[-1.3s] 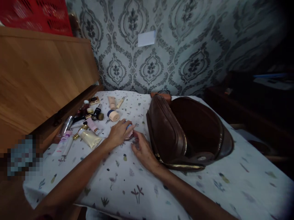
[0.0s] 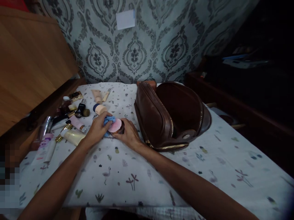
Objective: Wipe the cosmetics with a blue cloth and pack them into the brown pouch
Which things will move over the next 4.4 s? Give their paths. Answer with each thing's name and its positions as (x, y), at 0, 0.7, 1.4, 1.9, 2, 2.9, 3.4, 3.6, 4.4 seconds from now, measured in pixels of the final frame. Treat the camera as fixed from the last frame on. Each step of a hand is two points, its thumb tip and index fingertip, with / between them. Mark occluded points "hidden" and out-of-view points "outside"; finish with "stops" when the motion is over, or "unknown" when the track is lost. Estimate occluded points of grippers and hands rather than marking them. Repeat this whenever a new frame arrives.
blue cloth: (108, 122) (111, 128) (102, 132) (109, 132) (106, 130) (110, 134) (101, 130) (101, 131) (100, 134)
round pink powder jar: (117, 126) (119, 128) (119, 125) (116, 132) (114, 133) (116, 137) (112, 133) (113, 134) (113, 132)
left hand: (112, 121)/(113, 117) (114, 127)/(118, 126) (108, 130)/(108, 129) (111, 131)/(114, 129) (108, 129)/(112, 126) (112, 132)/(116, 130) (107, 124)/(107, 123) (110, 128)/(110, 126) (107, 122)/(108, 122)
right hand: (113, 134)/(117, 124) (113, 135)/(116, 123) (114, 132)/(120, 120) (113, 136)/(112, 123) (113, 137)/(110, 123) (109, 142)/(109, 125) (106, 144)/(112, 123) (105, 142)/(113, 128) (115, 130)/(118, 133)

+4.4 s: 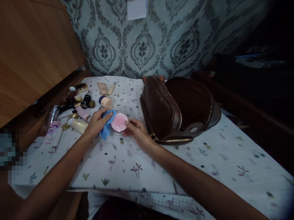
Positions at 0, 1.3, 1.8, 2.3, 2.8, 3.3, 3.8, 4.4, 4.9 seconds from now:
blue cloth: (107, 124) (119, 121) (129, 119) (121, 120) (121, 129) (119, 126) (119, 129) (117, 128) (120, 129)
round pink powder jar: (119, 122) (125, 122) (132, 119) (131, 119) (128, 125) (124, 122) (128, 125) (127, 122) (129, 123)
left hand: (115, 112)/(114, 113) (118, 119)/(124, 111) (123, 125)/(133, 117) (118, 121)/(123, 118) (132, 135)/(126, 111) (127, 126)/(123, 115) (129, 132)/(127, 112) (128, 131)/(123, 113) (131, 134)/(126, 111)
right hand: (122, 120)/(125, 124) (128, 114)/(123, 122) (131, 111)/(124, 119) (138, 108)/(128, 114) (136, 111)/(124, 122) (130, 116)/(124, 115) (132, 112)/(124, 122) (137, 109)/(124, 119) (129, 113)/(124, 118)

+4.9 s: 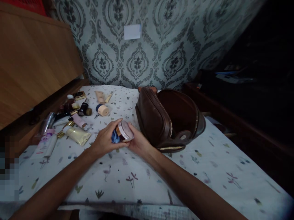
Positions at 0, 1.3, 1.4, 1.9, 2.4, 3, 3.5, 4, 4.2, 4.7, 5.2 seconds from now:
blue cloth: (115, 137) (110, 132) (117, 130) (151, 123) (149, 126) (148, 126) (158, 100) (146, 109) stops
round pink powder jar: (124, 131) (121, 119) (128, 117) (181, 102) (164, 97) hidden hidden hidden hidden hidden hidden
left hand: (126, 141)/(121, 119) (117, 113)/(115, 115) (123, 110)/(121, 112) (158, 108)/(159, 109) (153, 109)/(159, 108) (153, 109)/(159, 109) (162, 89)/(164, 94) (154, 106)/(153, 102) (151, 107)/(150, 103) unknown
right hand: (125, 121)/(120, 125) (125, 126)/(124, 117) (131, 126)/(130, 114) (199, 99)/(184, 101) (166, 94)/(168, 96) (157, 102)/(161, 97) (156, 104)/(158, 101) (157, 106)/(159, 102) (158, 106)/(160, 102) (157, 110)/(159, 105) (160, 100)/(163, 103)

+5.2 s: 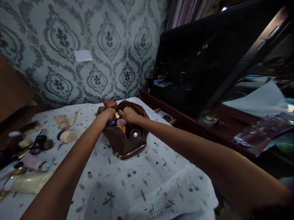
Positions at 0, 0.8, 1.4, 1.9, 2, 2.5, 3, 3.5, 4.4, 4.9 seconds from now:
blue cloth: (111, 123) (112, 122) (112, 124) (112, 124) (112, 124) (112, 124) (118, 112) (92, 162) (82, 154) (27, 137)
left hand: (116, 120)/(114, 116) (114, 120)/(115, 116) (114, 121)/(115, 116) (115, 121)/(115, 116) (116, 120)/(115, 116) (116, 120)/(115, 116) (117, 104)/(117, 100) (93, 153)/(95, 152) (75, 157)/(83, 151) (39, 128)/(36, 123)
right hand: (120, 112)/(124, 113) (121, 111)/(125, 113) (118, 122)/(121, 114) (120, 122)/(121, 114) (120, 122)/(121, 114) (120, 122)/(121, 113) (121, 110)/(124, 113) (85, 190)/(100, 190) (79, 148)/(87, 159) (81, 148)/(88, 161)

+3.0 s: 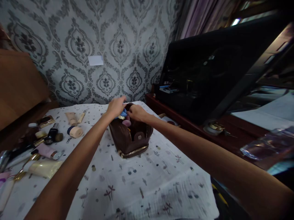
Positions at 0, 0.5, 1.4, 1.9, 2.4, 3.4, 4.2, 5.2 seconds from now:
blue cloth: (124, 114) (97, 157) (89, 149) (43, 128) (47, 127) (88, 154) (90, 148) (94, 148)
square gold and black compact: (46, 121) (46, 121) (46, 121) (46, 121) (51, 117) (91, 141) hidden (95, 150)
left hand: (124, 106)/(124, 103) (98, 148)/(99, 148) (82, 150)/(89, 146) (53, 122)/(51, 118) (56, 121)/(54, 118) (84, 153)/(92, 136) (94, 145)/(93, 142) (89, 152)/(94, 147)
right hand: (127, 112)/(129, 114) (91, 178)/(103, 181) (88, 141)/(93, 153) (89, 142)/(94, 155) (89, 141)/(94, 155) (90, 144)/(91, 140) (87, 154)/(90, 150) (89, 154)/(90, 151)

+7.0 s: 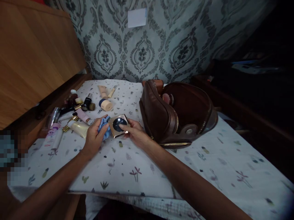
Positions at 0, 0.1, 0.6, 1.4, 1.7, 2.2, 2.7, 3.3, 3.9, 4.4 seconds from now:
blue cloth: (104, 126) (105, 126) (109, 126) (103, 124) (111, 126) (117, 129) (112, 126) (111, 124) (109, 124) (112, 126)
square gold and black compact: (119, 125) (119, 126) (122, 122) (117, 124) (120, 121) (117, 118) (119, 124) (120, 129) (122, 122) (121, 123)
left hand: (108, 123)/(108, 117) (108, 123)/(108, 116) (116, 129)/(114, 119) (107, 123)/(107, 117) (112, 129)/(115, 119) (114, 135)/(122, 125) (111, 132)/(116, 118) (110, 129)/(114, 117) (110, 127)/(115, 119) (111, 130)/(116, 119)
right hand: (119, 125)/(119, 122) (118, 125)/(119, 123) (126, 116)/(124, 119) (118, 126)/(122, 123) (120, 123)/(124, 119) (124, 118)/(120, 124) (119, 126)/(115, 128) (120, 129)/(114, 130) (124, 119)/(119, 122) (122, 120)/(117, 123)

